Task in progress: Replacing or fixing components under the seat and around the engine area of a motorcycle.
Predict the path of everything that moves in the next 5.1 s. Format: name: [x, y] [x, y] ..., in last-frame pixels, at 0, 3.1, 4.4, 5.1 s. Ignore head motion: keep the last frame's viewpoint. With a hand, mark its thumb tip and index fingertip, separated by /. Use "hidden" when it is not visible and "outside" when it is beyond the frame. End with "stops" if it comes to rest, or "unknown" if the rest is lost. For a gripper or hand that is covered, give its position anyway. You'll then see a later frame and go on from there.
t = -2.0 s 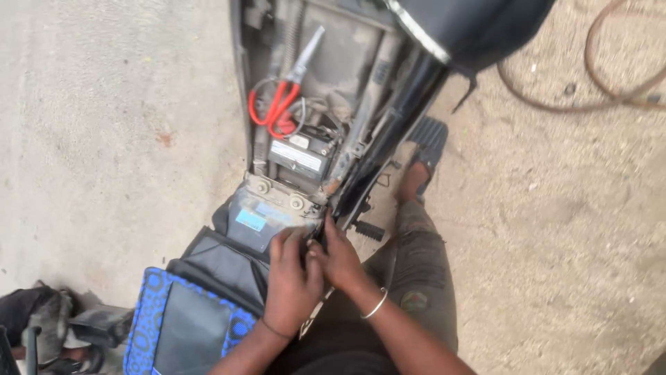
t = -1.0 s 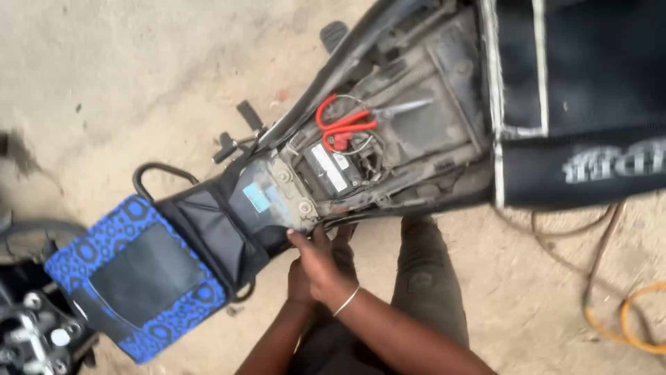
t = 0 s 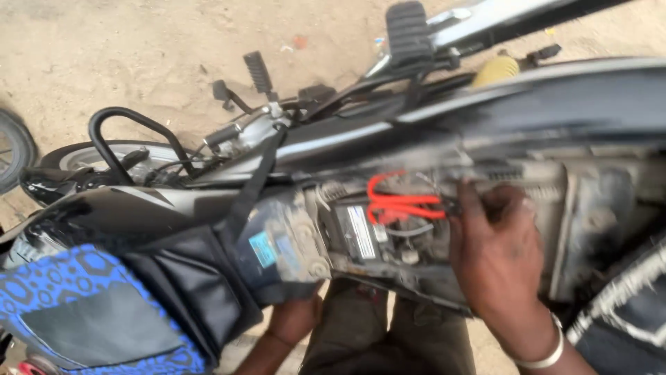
red-handled scissors: [437, 206] outside hidden outside
black tank cover strap: hidden hidden [296, 232] [470, 53]
left hand: [320, 300]/[323, 281] [362, 242]/[363, 222] [291, 238]/[294, 208] [454, 121]/[470, 84]
right hand: [450, 222]/[461, 184] outside outside outside

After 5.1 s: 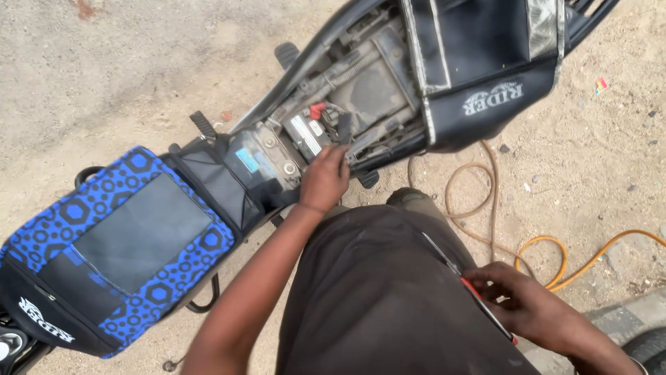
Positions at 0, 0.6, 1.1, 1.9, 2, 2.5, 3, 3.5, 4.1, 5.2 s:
red-handled scissors: [470, 288] [539, 291] [382, 203] [364, 222] [364, 223] [364, 222] [363, 224] [359, 229] [392, 188] [400, 180]
black tank cover strap: [342, 133] [349, 140] [357, 173] [361, 189] [361, 188] [362, 189] [361, 190] [359, 195] [355, 158] [358, 166]
black motorcycle side panel: [383, 159] [383, 159] [383, 159] [394, 184] [396, 185] [407, 185] [402, 183] [406, 197] [423, 167] [428, 158]
left hand: [345, 161]/[347, 145] [355, 167]/[346, 160] [352, 198]/[344, 194] [351, 216]/[343, 208] [352, 217]/[345, 209] [355, 214]/[345, 209] [353, 216]/[344, 209] [357, 218]/[349, 210] [370, 179]/[355, 184] [372, 177]/[359, 184]
right hand: [474, 304]/[464, 277] [525, 302]/[519, 282] [397, 185]/[388, 180] [369, 192]/[363, 189] [369, 193]/[364, 190] [372, 193]/[370, 192] [366, 194]/[362, 194] [370, 195]/[375, 186] [373, 185]/[390, 177] [391, 180]/[393, 172]

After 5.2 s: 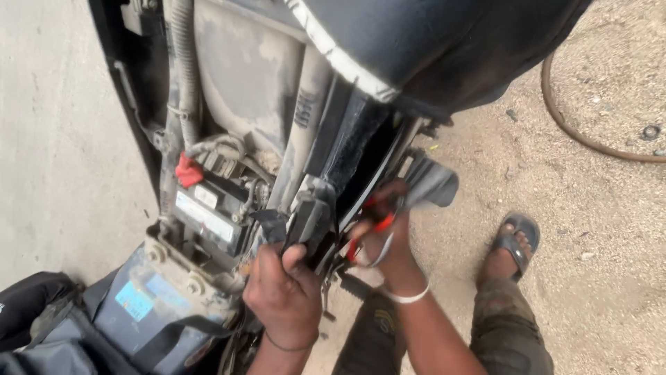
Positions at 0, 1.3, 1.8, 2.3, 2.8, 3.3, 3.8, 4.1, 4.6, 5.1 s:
red-handled scissors: [383, 221] [388, 194] [416, 188] [403, 199] [429, 189] [356, 256] [299, 78] [376, 111] [335, 57] [264, 63]
black tank cover strap: [270, 229] [222, 312] [297, 229] [249, 298] [254, 281] [229, 317] [251, 282] [249, 261] [255, 323] [271, 306]
black motorcycle side panel: [349, 203] [350, 199] [367, 208] [339, 237] [344, 226] [351, 230] stops
left hand: [296, 244]/[290, 254] [300, 245]/[294, 248] [317, 244]/[310, 232] [282, 314]/[269, 300] [280, 288]/[274, 282] [327, 366]/[319, 364] [263, 315]/[250, 296] [259, 302]/[246, 280] [292, 332]/[287, 306] [313, 360]/[313, 336]
right hand: [356, 229]/[372, 206] [370, 190]/[368, 161] [382, 184]/[392, 164] [374, 177]/[408, 146] [401, 182]/[418, 165] [356, 264]/[396, 220] [302, 142]/[312, 111] [278, 171]/[305, 115] [295, 120]/[283, 94] [314, 332]/[306, 316]

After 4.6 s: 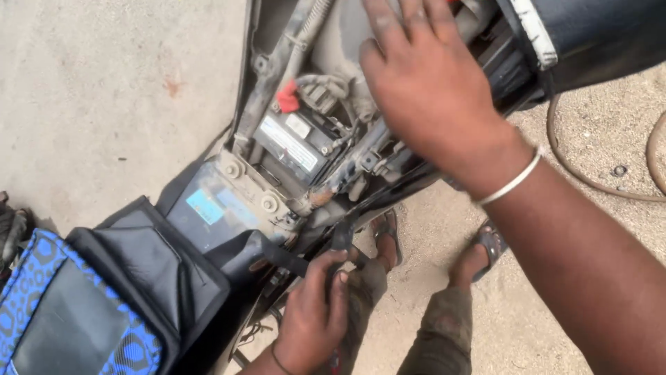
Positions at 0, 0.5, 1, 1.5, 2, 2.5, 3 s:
red-handled scissors: [450, 8] outside stops
black tank cover strap: [307, 265] [319, 252] [328, 219] [340, 205] [319, 210] [333, 192] [320, 219]
left hand: [344, 274]/[339, 251] [358, 301]/[359, 279] [319, 200]/[308, 192] [319, 182]/[312, 174] [315, 195]/[314, 177] [312, 165]/[331, 160] [306, 182]/[311, 171]
right hand: [387, 68]/[381, 40] [361, 276]/[349, 263] [336, 243]/[351, 244] [353, 227]/[360, 215] [311, 228]/[326, 195] [351, 184]/[343, 187] [335, 163]/[315, 186]

